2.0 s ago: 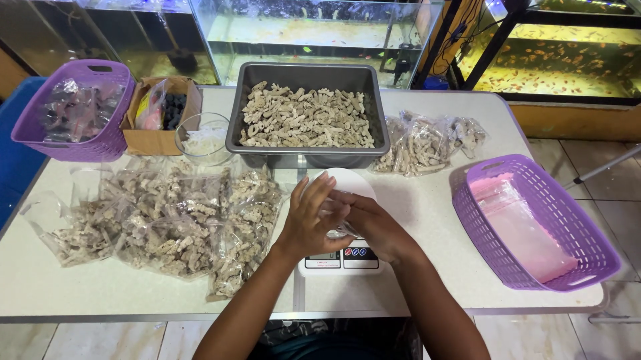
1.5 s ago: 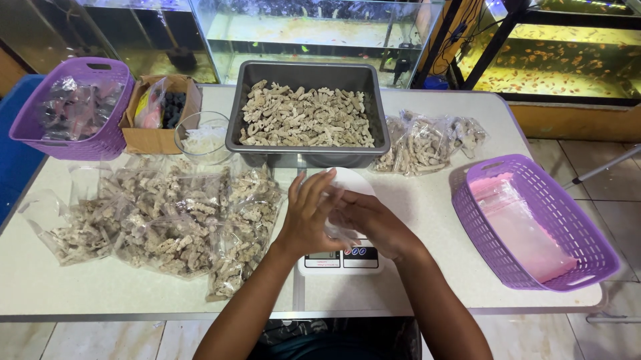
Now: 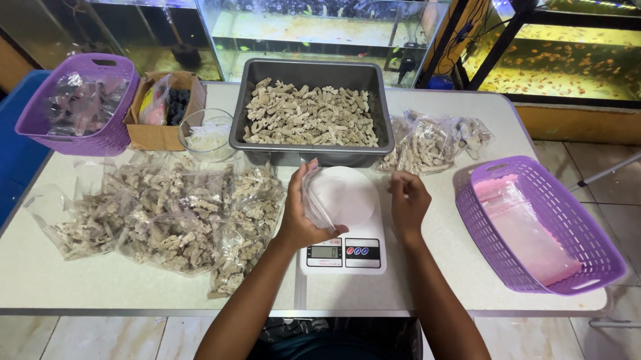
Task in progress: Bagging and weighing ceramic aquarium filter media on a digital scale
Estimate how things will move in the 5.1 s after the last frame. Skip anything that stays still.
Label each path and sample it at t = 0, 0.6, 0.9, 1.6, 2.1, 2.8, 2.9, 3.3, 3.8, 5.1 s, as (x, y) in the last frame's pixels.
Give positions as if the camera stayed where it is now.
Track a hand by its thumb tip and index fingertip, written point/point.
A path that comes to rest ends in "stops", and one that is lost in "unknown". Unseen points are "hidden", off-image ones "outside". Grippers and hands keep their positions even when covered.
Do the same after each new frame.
clear plastic bag: (320, 200) (307, 192) (304, 190) (318, 191) (319, 192) (318, 192) (319, 191) (320, 188) (324, 187) (343, 190)
single beige ceramic media piece: hidden hidden hidden hidden hidden hidden hidden hidden (319, 107) (329, 201)
left hand: (349, 232)/(304, 167) (336, 215)/(278, 165) (337, 208)/(280, 168) (347, 209)/(293, 172) (347, 212)/(292, 172) (348, 215)/(290, 174) (349, 214)/(289, 174) (344, 212)/(291, 172) (344, 213)/(293, 171) (361, 230)/(312, 171)
right hand: (395, 176)/(394, 175) (397, 178)/(395, 180) (395, 178)/(394, 181) (393, 179)/(391, 181) (392, 180)/(390, 182) (372, 153)/(372, 150) (358, 139)/(359, 135) (320, 112)/(314, 96) (324, 105)/(320, 106) (356, 161)/(341, 151)

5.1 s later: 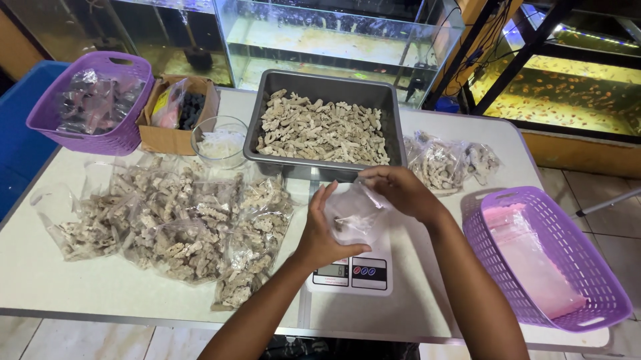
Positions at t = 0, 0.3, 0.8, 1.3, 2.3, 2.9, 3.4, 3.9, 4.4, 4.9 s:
clear plastic bag: (355, 211) (360, 214) (363, 208) (369, 211) (361, 217) (363, 218) (362, 217) (362, 215) (364, 213) (357, 207)
single beige ceramic media piece: (340, 222) (340, 222) (340, 212) (348, 211) (347, 203) stops
left hand: (370, 253)/(325, 189) (366, 256)/(336, 193) (341, 227)/(327, 183) (352, 242)/(348, 193) (327, 217)/(345, 200) (356, 239)/(350, 238) (352, 236)/(349, 238) (350, 230)/(348, 235) (355, 224)/(351, 227) (345, 219)/(352, 214)
right hand: (369, 182)/(355, 171) (381, 190)/(367, 168) (394, 197)/(389, 173) (402, 208)/(403, 185) (378, 229)/(384, 207) (378, 226)/(385, 212) (377, 227)/(384, 214) (376, 228)/(383, 219) (373, 232)/(369, 224) (368, 235)/(374, 215)

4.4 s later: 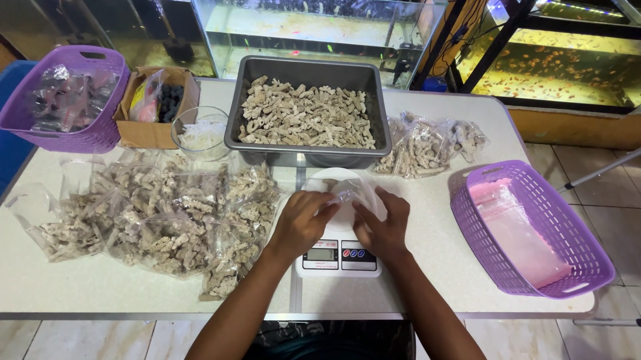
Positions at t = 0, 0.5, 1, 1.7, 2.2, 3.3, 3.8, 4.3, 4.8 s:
left hand: (339, 204)/(336, 207) (330, 200)/(336, 195) (327, 210)/(337, 197) (328, 210)/(338, 201) (330, 212)/(337, 212) (330, 209)/(333, 215) (332, 211)/(338, 204) (332, 239)/(351, 203) (334, 217)/(337, 213)
right hand: (359, 212)/(355, 204) (355, 215)/(359, 195) (358, 224)/(363, 203) (390, 202)/(389, 192) (394, 199)/(392, 191) (393, 198)/(390, 193) (388, 201)/(387, 194) (387, 202)/(386, 193) (356, 227)/(363, 205)

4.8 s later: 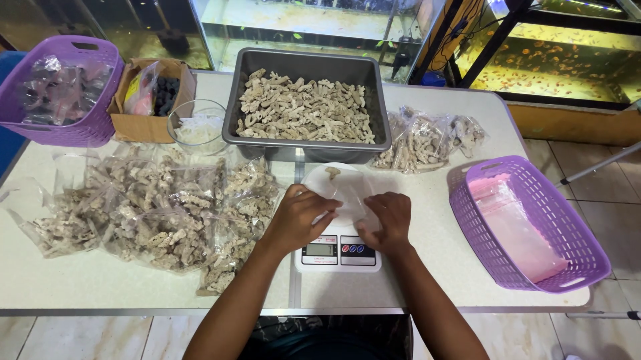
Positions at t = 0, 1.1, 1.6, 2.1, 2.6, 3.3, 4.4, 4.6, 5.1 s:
left hand: (334, 213)/(337, 209) (336, 215)/(337, 208) (330, 207)/(336, 209) (333, 209)/(336, 204) (334, 210)/(338, 203) (336, 209)/(333, 209) (331, 203)/(325, 210) (331, 201)/(324, 208) (325, 196)/(319, 203)
right hand: (356, 223)/(364, 201) (378, 203)/(374, 205) (366, 211)/(379, 207) (363, 208)/(363, 202) (385, 201)/(379, 202) (388, 200)/(380, 198) (359, 202)/(359, 198) (361, 204)/(364, 201) (366, 201)/(373, 200)

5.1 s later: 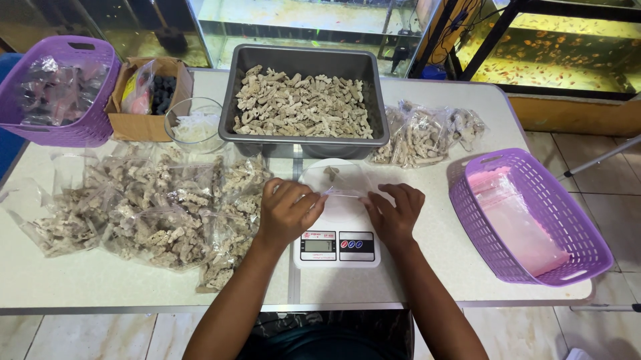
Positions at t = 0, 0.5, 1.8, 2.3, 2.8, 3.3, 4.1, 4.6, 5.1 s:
clear plastic bag: (344, 182) (344, 182) (348, 183) (340, 180) (334, 177) (331, 175) (332, 177) (335, 181) (336, 182)
handful of beige ceramic media pieces: hidden hidden hidden hidden hidden hidden (286, 106) (340, 112) (352, 118)
left hand: (323, 192)/(317, 199) (325, 193)/(318, 199) (329, 198)/(334, 200) (327, 202)/(337, 202) (331, 200)/(335, 198) (330, 197)/(334, 197) (328, 198)/(334, 197) (328, 201)/(334, 199) (324, 202)/(331, 201)
right hand: (364, 196)/(372, 195) (367, 196)/(373, 197) (386, 194)/(383, 188) (314, 123)/(308, 105) (275, 102)/(267, 80) (268, 110)/(269, 92) (283, 121)/(276, 108) (336, 125)/(333, 120) (349, 130)/(346, 118)

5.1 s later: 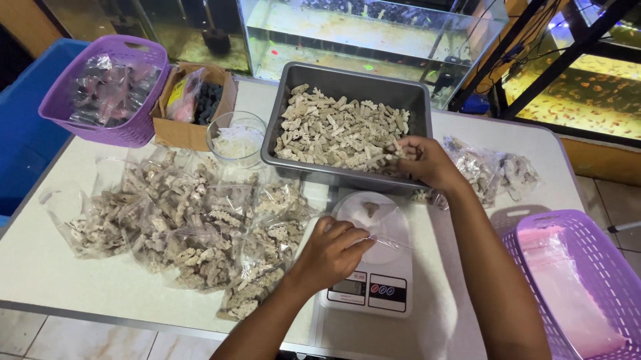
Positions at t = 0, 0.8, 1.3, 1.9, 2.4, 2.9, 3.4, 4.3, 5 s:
clear plastic bag: (379, 223) (378, 232) (375, 233) (382, 236) (387, 239) (386, 208) (388, 220) (385, 233) (387, 229)
handful of beige ceramic media pieces: (399, 152) (378, 283) (372, 258) (372, 246) (374, 248) (374, 221) (377, 227) (383, 235) (385, 235)
left hand: (363, 242)/(371, 242) (357, 247)/(376, 249) (363, 247)/(374, 242) (361, 244)/(374, 237) (360, 235)/(378, 226) (355, 195)/(377, 185) (361, 220)/(381, 214) (369, 244)/(381, 230) (370, 236)/(386, 223)
right hand: (394, 164)/(392, 151) (380, 284)/(372, 273) (381, 273)/(383, 245) (385, 277)/(378, 266) (388, 260)/(388, 255) (415, 216)/(421, 217) (412, 227)/(414, 223) (392, 242)/(398, 244) (396, 236)/(398, 216)

